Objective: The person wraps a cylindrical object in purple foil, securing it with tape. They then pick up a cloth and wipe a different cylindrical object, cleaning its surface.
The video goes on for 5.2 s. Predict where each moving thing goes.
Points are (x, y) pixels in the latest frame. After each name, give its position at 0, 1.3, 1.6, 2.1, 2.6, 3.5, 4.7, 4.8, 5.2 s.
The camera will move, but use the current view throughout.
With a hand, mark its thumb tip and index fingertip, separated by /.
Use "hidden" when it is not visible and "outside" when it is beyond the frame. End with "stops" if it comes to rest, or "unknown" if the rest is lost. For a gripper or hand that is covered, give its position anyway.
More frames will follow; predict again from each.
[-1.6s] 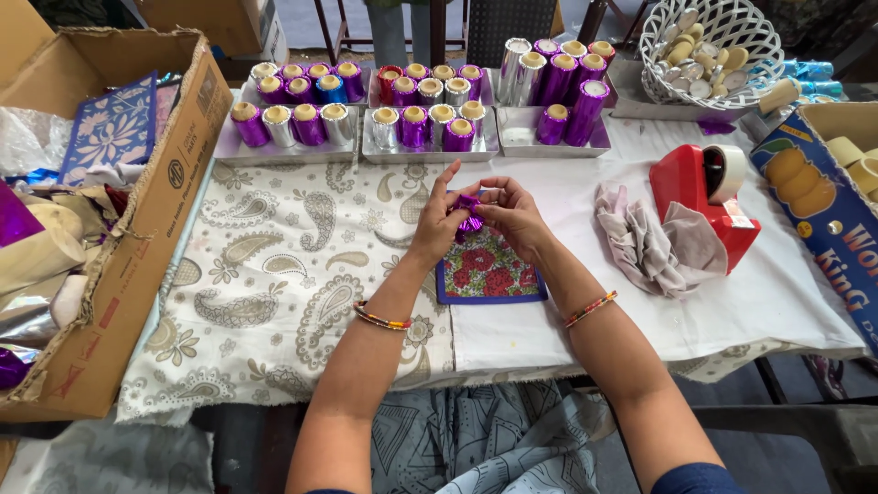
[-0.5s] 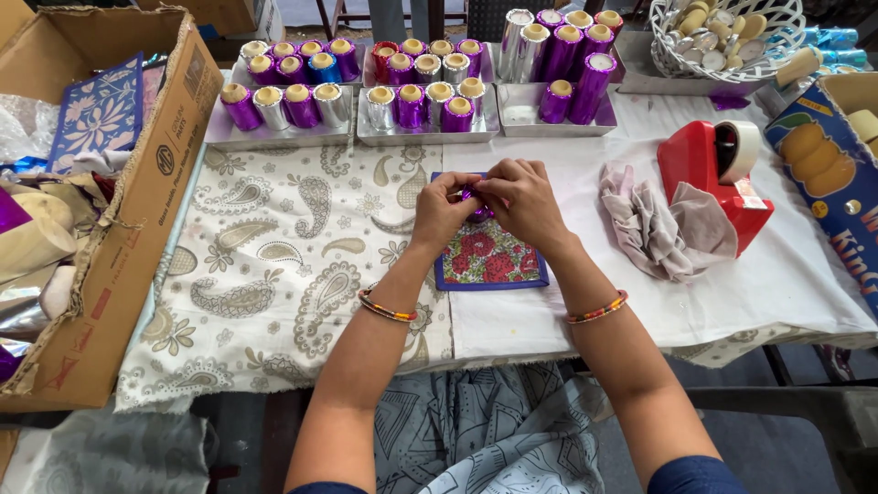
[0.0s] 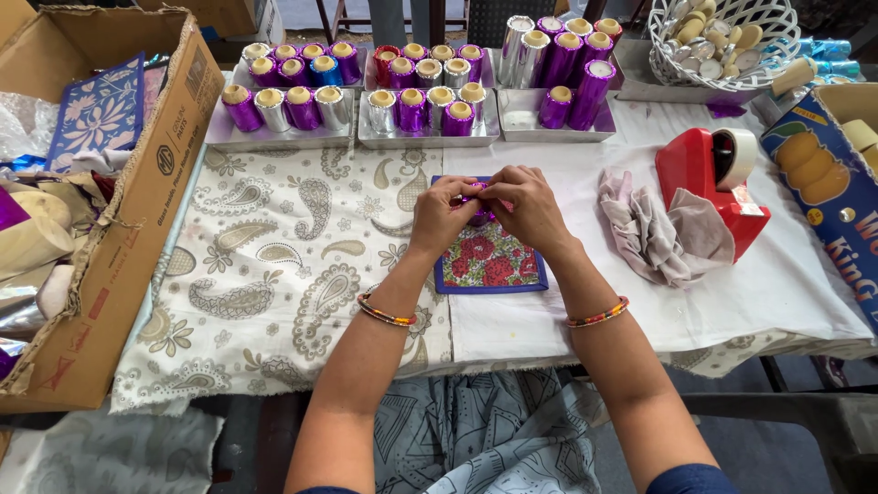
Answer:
purple foil-wrapped cylinder: (479, 207) (483, 205) (478, 204) (481, 197) (502, 199) (504, 201) (489, 199) stops
piece of clear tape: hidden hidden hidden hidden hidden (760, 213) (503, 159) (503, 156) (498, 173)
left hand: (478, 199)/(481, 185) (484, 210)/(479, 192) (484, 210)/(477, 187) (485, 211)/(485, 162) (504, 211)/(510, 168) (505, 212)/(509, 175) (497, 211)/(488, 153) (498, 210)/(487, 151) (498, 210)/(491, 157)
right hand: (486, 203)/(481, 193) (493, 183)/(510, 168) (486, 189)/(494, 178) (572, 156)/(575, 151) (772, 199)/(772, 200) (765, 221)/(758, 228) (506, 172)/(508, 153) (505, 173)/(511, 156) (501, 180)/(510, 163)

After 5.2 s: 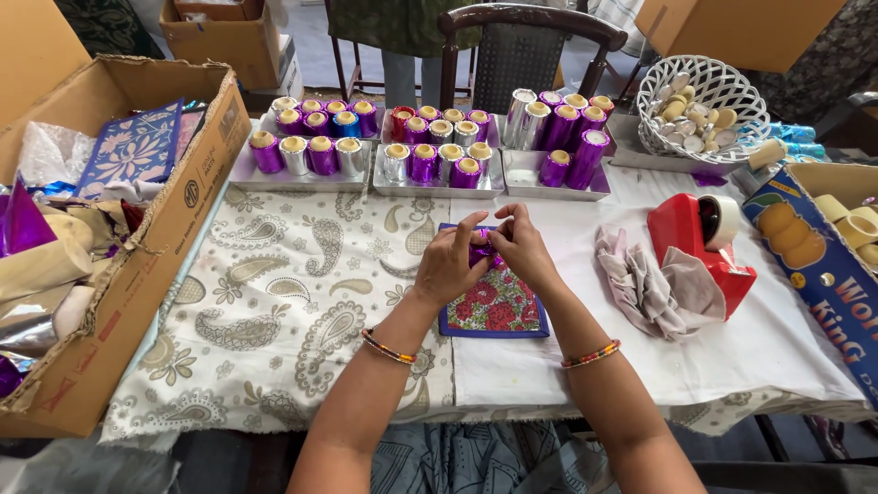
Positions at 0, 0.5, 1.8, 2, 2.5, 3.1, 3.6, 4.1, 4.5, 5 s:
purple foil-wrapped cylinder: (480, 247) (482, 249) (480, 249) (478, 250) (481, 246) (480, 244) (484, 245) (465, 240) stops
left hand: (489, 259)/(483, 211) (489, 261)/(480, 211) (488, 259)/(473, 199) (489, 260)/(474, 199) (489, 259)/(477, 200) (487, 258)/(472, 199) (495, 264)/(477, 199) (483, 254)/(454, 195) (476, 261)/(458, 198) (478, 266)/(462, 199)
right hand: (492, 233)/(501, 217) (484, 238)/(501, 221) (486, 234)/(497, 233) (485, 231)/(499, 235) (490, 223)/(498, 233) (476, 236)/(497, 230) (498, 217)/(494, 236) (474, 245)/(480, 238) (472, 246)/(484, 241) (485, 232)/(490, 231)

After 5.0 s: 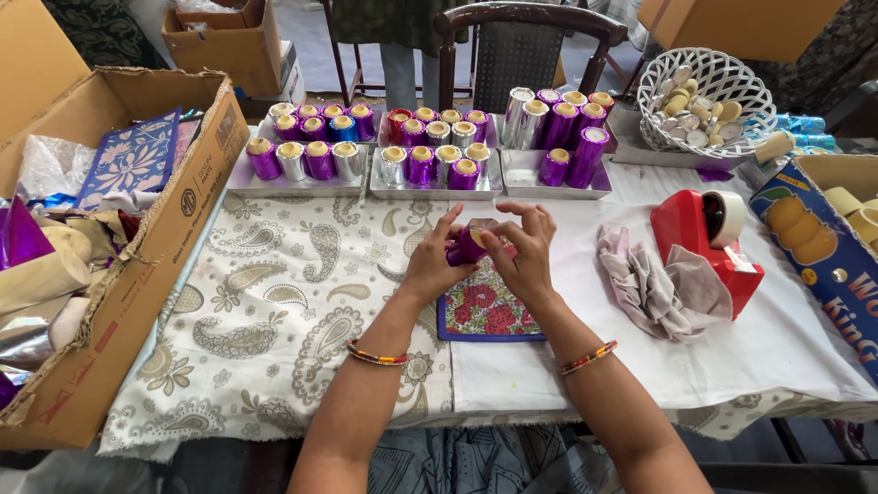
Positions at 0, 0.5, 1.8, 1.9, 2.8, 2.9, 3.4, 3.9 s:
left hand: (478, 270)/(459, 203) (479, 268)/(462, 204) (479, 268)/(445, 195) (481, 273)/(451, 197) (478, 268)/(456, 228) (477, 262)/(445, 227) (475, 265)/(461, 240) (469, 263)/(463, 247)
right hand: (483, 236)/(488, 235) (462, 253)/(474, 248) (470, 263)/(472, 236) (471, 255)/(465, 240) (475, 251)/(501, 208) (476, 251)/(499, 231) (473, 257)/(476, 246) (474, 261)/(486, 230)

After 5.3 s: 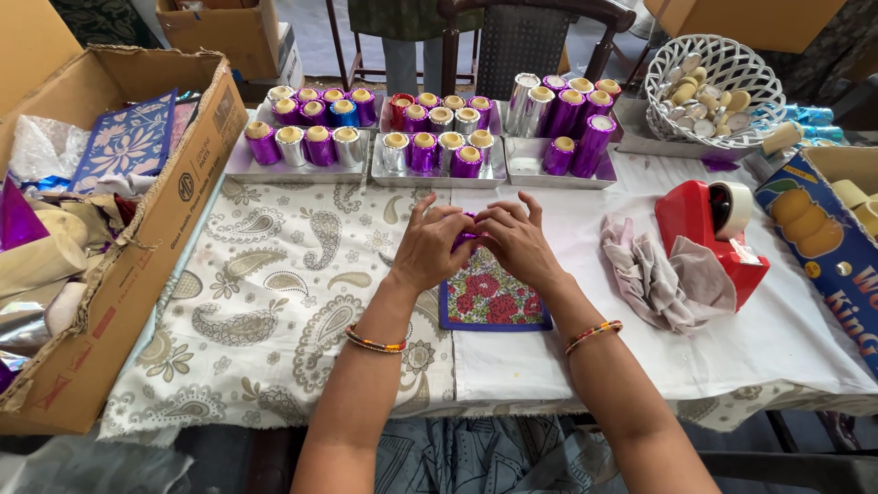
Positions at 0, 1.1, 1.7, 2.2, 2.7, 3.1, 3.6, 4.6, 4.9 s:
left hand: (470, 239)/(470, 226) (469, 255)/(465, 244) (467, 253)/(464, 231) (467, 255)/(460, 242) (474, 248)/(451, 216) (478, 248)/(454, 217) (479, 252)/(457, 203) (477, 249)/(464, 209) (482, 251)/(468, 207)
right hand: (476, 243)/(474, 230) (473, 256)/(479, 237) (469, 253)/(471, 233) (470, 254)/(471, 233) (461, 259)/(467, 215) (461, 255)/(470, 223) (461, 259)/(470, 228) (460, 265)/(467, 235) (467, 248)/(475, 231)

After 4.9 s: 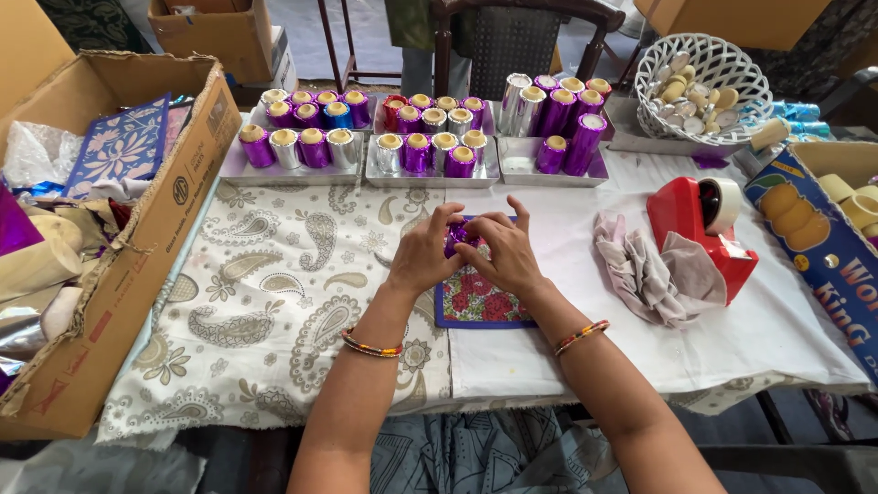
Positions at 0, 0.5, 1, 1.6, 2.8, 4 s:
left hand: (472, 250)/(458, 207) (467, 252)/(457, 190) (468, 250)/(458, 190) (472, 252)/(460, 192) (475, 248)/(473, 224) (479, 246)/(471, 219)
right hand: (457, 248)/(466, 231) (452, 265)/(459, 223) (449, 267)/(454, 225) (453, 257)/(464, 225) (805, 231)/(808, 234) outside

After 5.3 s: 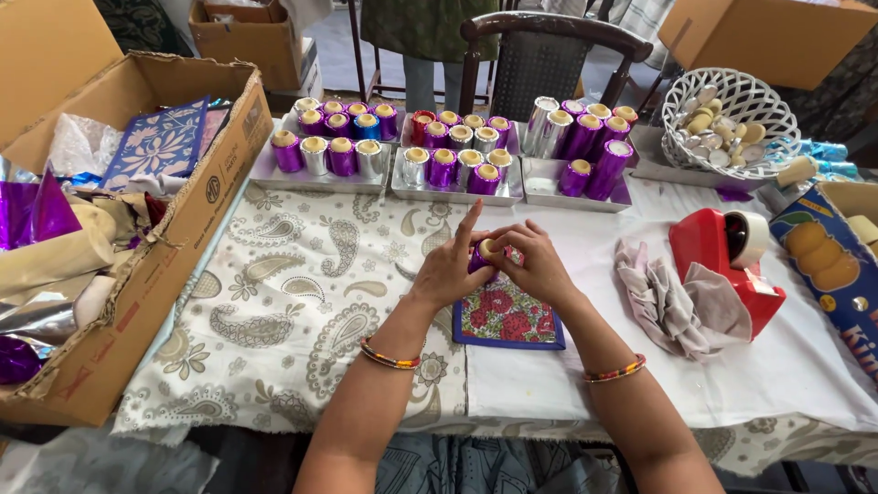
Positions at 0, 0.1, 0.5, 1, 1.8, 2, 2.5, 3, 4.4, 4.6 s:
purple foil-wrapped cylinder: (481, 257) (481, 260) (481, 261) (480, 261) (482, 262) (483, 262) (484, 261) (498, 248) (545, 169) (546, 168)
round wooden cap: (488, 247) (488, 249) (488, 252) (488, 251) (488, 253) (488, 252) (491, 251) (507, 237) (551, 157) (552, 155)
left hand: (493, 272)/(477, 200) (495, 272)/(476, 200) (495, 272)/(477, 201) (492, 271)/(478, 203) (495, 271)/(481, 204) (496, 272)/(483, 205) (501, 274)/(483, 204) (503, 296)/(479, 204) (498, 268)/(495, 241) (498, 267)/(495, 239)
right hand: (491, 259)/(495, 249) (493, 258)/(495, 250) (490, 259)/(490, 250) (486, 256)/(488, 251) (487, 256)/(485, 249) (490, 254)/(487, 249) (488, 252)/(487, 241) (491, 264)/(509, 213) (541, 165)/(561, 136) (623, 158)/(647, 143)

